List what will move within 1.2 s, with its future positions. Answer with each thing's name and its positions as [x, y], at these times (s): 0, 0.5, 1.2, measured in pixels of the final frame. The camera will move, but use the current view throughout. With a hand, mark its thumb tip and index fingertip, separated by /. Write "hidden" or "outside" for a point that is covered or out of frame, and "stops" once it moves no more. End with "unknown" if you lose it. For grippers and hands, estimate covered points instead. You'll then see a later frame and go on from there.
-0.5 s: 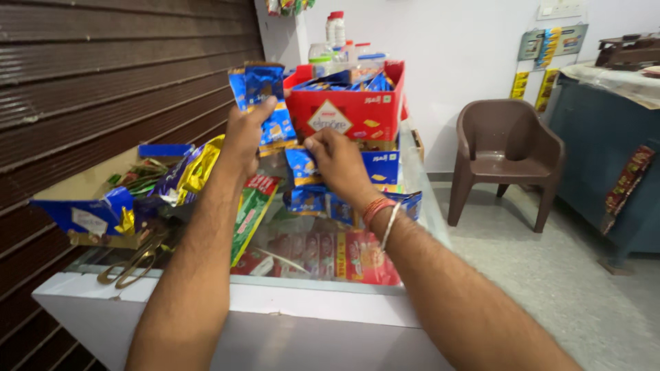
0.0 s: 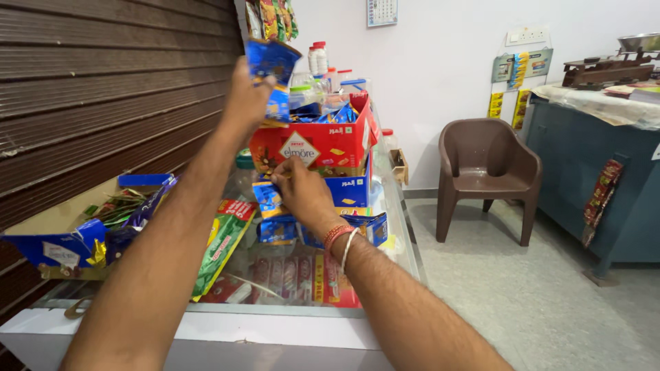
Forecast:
blue snack packets: [272, 80] [342, 106] hidden
left hand: [273, 80]/[267, 63] [330, 107]/[326, 103] [349, 98]/[337, 116]

